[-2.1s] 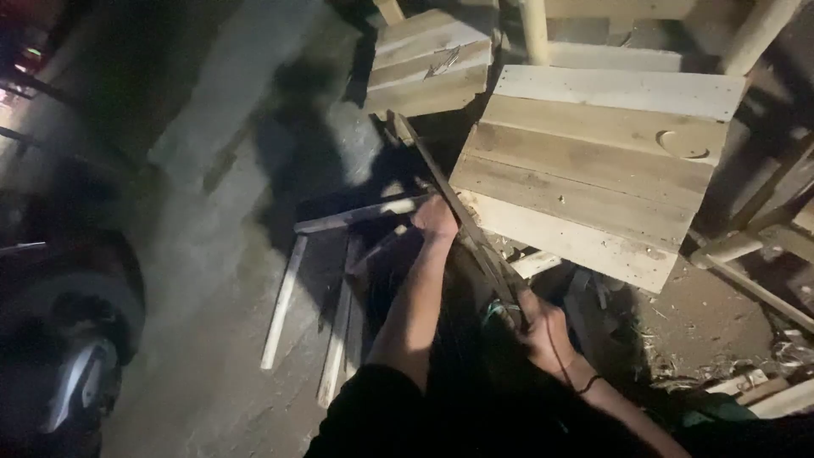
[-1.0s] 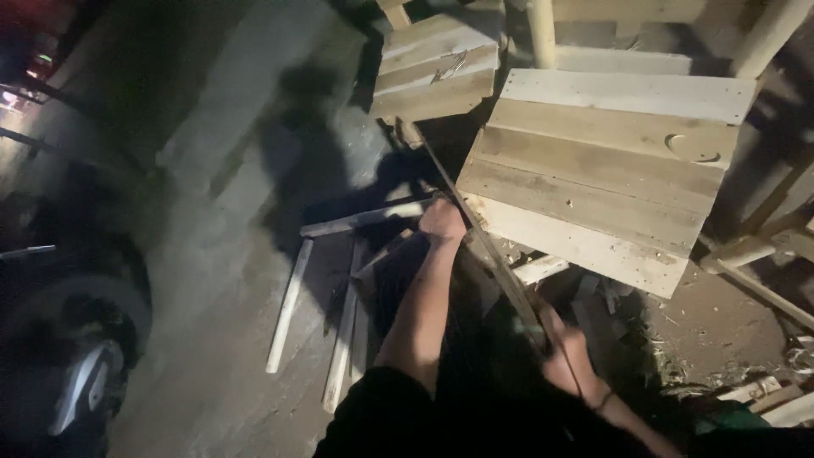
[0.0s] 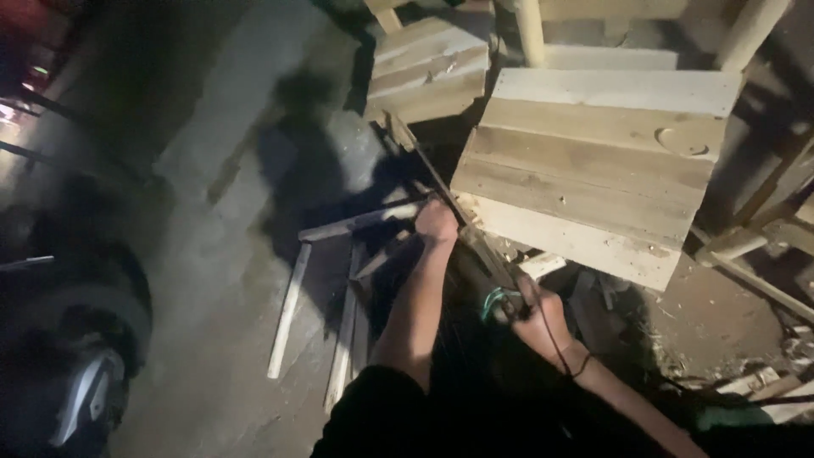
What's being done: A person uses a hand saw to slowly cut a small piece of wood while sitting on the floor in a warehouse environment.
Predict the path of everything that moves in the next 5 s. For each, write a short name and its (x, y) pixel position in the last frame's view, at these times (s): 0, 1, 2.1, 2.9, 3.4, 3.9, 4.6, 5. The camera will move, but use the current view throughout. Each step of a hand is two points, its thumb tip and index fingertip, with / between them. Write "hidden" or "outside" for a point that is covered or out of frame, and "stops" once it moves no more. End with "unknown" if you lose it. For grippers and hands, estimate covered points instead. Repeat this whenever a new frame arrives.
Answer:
hand saw with green cord loop: (460, 214) (491, 253) (487, 217) (563, 208) (592, 214) stops
short wooden slat: (407, 238) (410, 235) (408, 240) (406, 237) (471, 257) (512, 298) (534, 281) (523, 271)
left hand: (442, 205)/(442, 212) (455, 207)/(446, 212) (444, 208)/(443, 205) (470, 196)/(467, 186) (521, 228)/(540, 235) (578, 240)/(577, 274) (562, 325)/(540, 252) (540, 300)/(523, 232)
right hand: (510, 307)/(512, 275) (547, 363)/(549, 313) (531, 285)/(541, 259) (616, 296)/(590, 261) (567, 278)/(576, 221) (615, 258)/(606, 257) (583, 292)/(566, 244) (574, 278)/(554, 244)

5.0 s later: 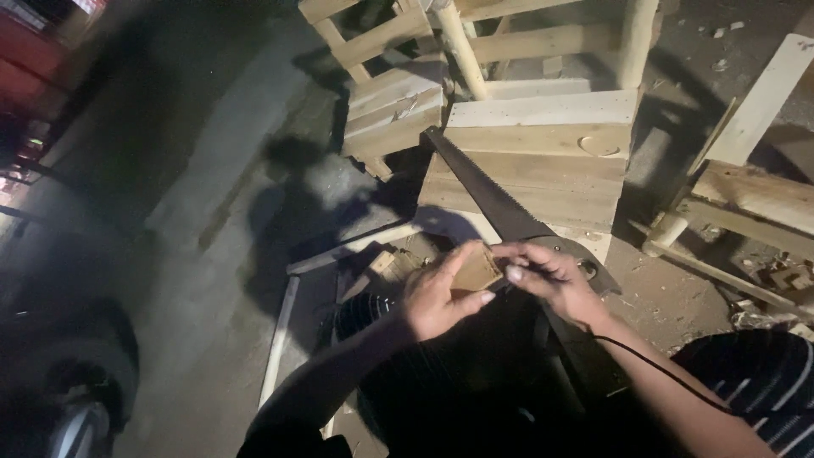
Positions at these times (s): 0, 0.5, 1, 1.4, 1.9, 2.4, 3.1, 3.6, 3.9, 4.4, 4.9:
hand saw with green cord loop: (511, 219) (511, 224) (508, 223) (499, 217) (430, 249) (437, 248) (441, 251) (444, 257) (442, 253) (430, 237) (422, 230)
short wooden slat: (471, 274) (408, 240) (413, 236) (414, 238) (380, 264) stops
left hand: (487, 297)/(469, 242) (423, 250)/(405, 222) (428, 245)/(412, 219) (432, 245)/(419, 220) (424, 252)/(415, 240) (426, 232)/(417, 241) (416, 235)/(414, 237) (415, 230)/(416, 236) (420, 239)/(415, 242) (417, 230)/(415, 242) (408, 230)/(405, 240)
right hand: (509, 273)/(492, 248) (597, 300)/(582, 276) (552, 310)/(544, 276) (560, 326)/(555, 264) (502, 323)/(494, 293) (487, 326)/(491, 294) (497, 345)/(495, 300) (495, 345)/(500, 315) (497, 326)/(493, 297) (483, 322)/(486, 285) (469, 299)/(472, 273)

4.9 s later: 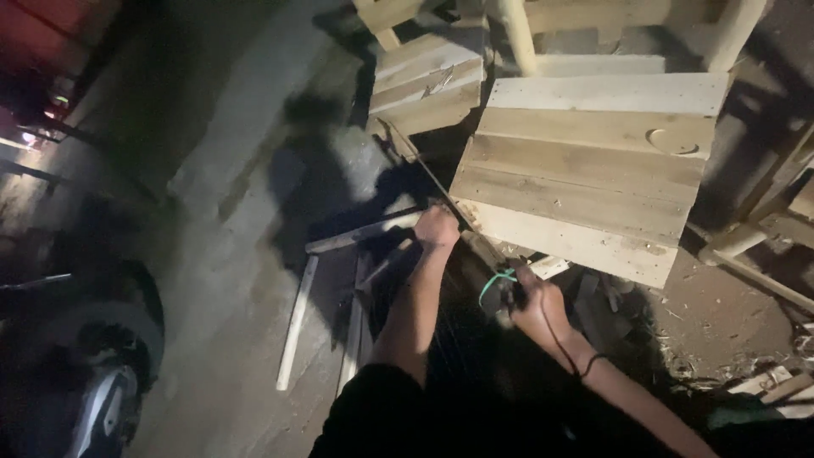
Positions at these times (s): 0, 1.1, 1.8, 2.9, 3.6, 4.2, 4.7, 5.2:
hand saw with green cord loop: (458, 216) (461, 221) (454, 213) (454, 212) (578, 196) (602, 201) stops
short wooden slat: (407, 244) (410, 246) (409, 247) (413, 247) (451, 220) (495, 284) (515, 322) (541, 279)
left hand: (439, 211)/(435, 222) (452, 222)/(448, 227) (451, 228)/(447, 227) (451, 217)/(449, 220) (453, 188)/(448, 188) (556, 261)/(554, 279) (574, 251)/(573, 287) (542, 279)/(526, 260)
right hand: (505, 293)/(510, 265) (516, 310)/(520, 280) (514, 295)/(514, 263) (515, 290)/(518, 277) (628, 294)/(625, 238) (604, 268)/(584, 232) (612, 258)/(603, 261) (594, 267)/(585, 276)

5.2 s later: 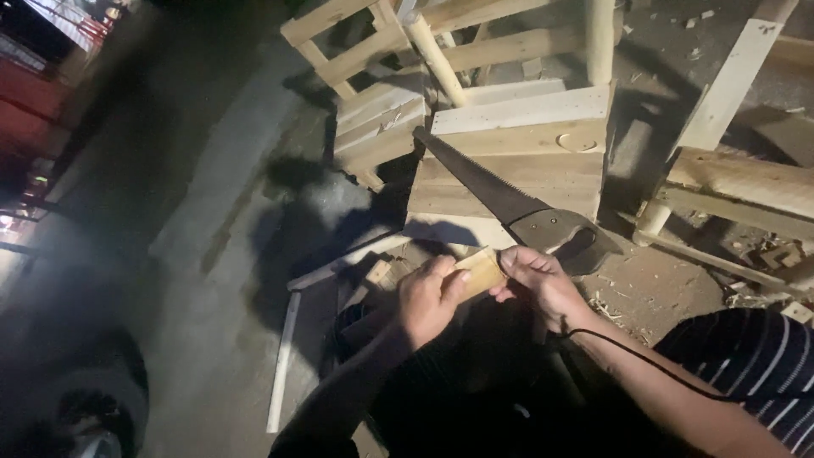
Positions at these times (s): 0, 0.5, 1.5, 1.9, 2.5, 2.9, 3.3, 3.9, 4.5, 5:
hand saw with green cord loop: (509, 206) (509, 206) (507, 205) (504, 211) (503, 209) (500, 214) (484, 224) (425, 256) (427, 253) (409, 243)
short wooden slat: (468, 277) (473, 292) (445, 316) (394, 290) (387, 273) (389, 258) (387, 257) (382, 262) (378, 269) (374, 275)
left hand: (468, 276)/(455, 263) (483, 308)/(477, 279) (461, 323)/(459, 279) (404, 278)/(411, 255) (404, 251)/(393, 234) (416, 256)/(400, 232) (411, 259)/(402, 234) (411, 260)/(394, 237) (405, 235)/(405, 242) (401, 242)/(401, 249)
right hand: (507, 260)/(503, 269) (503, 266)/(501, 280) (552, 280)/(544, 243) (574, 277)/(560, 248) (574, 237)/(561, 229) (547, 277)/(559, 243) (515, 282)/(530, 267) (468, 321)/(481, 300) (471, 327)/(474, 307) (454, 306)/(461, 287)

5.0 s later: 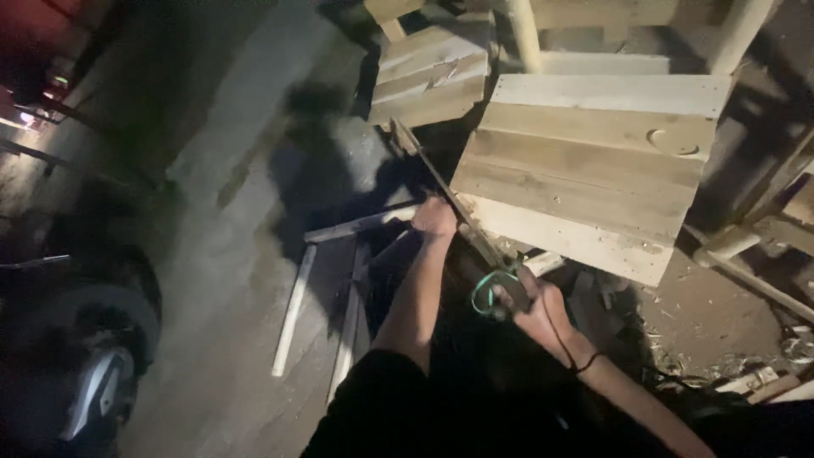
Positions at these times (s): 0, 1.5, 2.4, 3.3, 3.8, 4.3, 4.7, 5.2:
hand saw with green cord loop: (460, 214) (488, 251) (454, 213) (498, 265) (484, 249) (467, 218) (471, 224) (494, 259)
right hand: (499, 291)/(509, 272) (537, 343)/(534, 314) (482, 286)/(498, 271) (552, 376)/(557, 329) (521, 323)/(529, 297) (505, 295)/(507, 277) (504, 292)/(519, 272) (574, 334)/(554, 328)

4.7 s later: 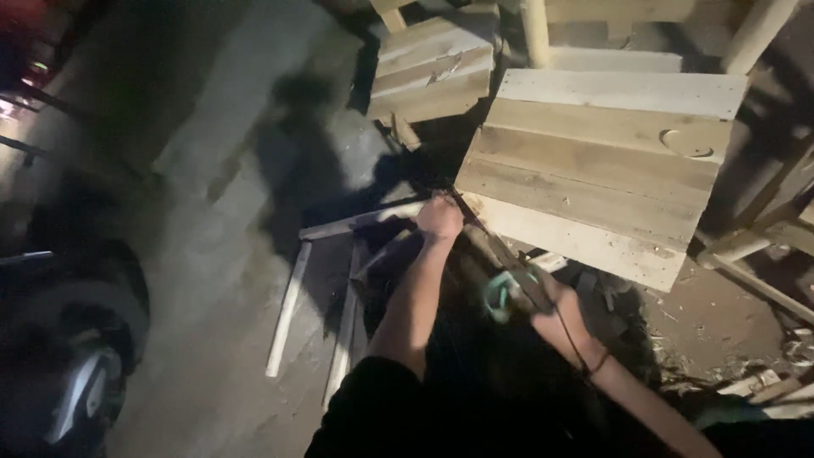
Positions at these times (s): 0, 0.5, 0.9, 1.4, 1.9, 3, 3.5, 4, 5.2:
hand saw with green cord loop: (476, 221) (497, 256) (482, 229) (466, 208) (479, 219) (510, 260) (484, 227) (462, 201) (472, 209)
right hand: (509, 292)/(525, 270) (579, 334)/(558, 327) (511, 305)/(526, 289) (517, 280)/(515, 254) (525, 299)/(529, 273) (565, 396)/(579, 338) (514, 306)/(532, 289) (501, 273)/(511, 251) (515, 286)/(521, 263)

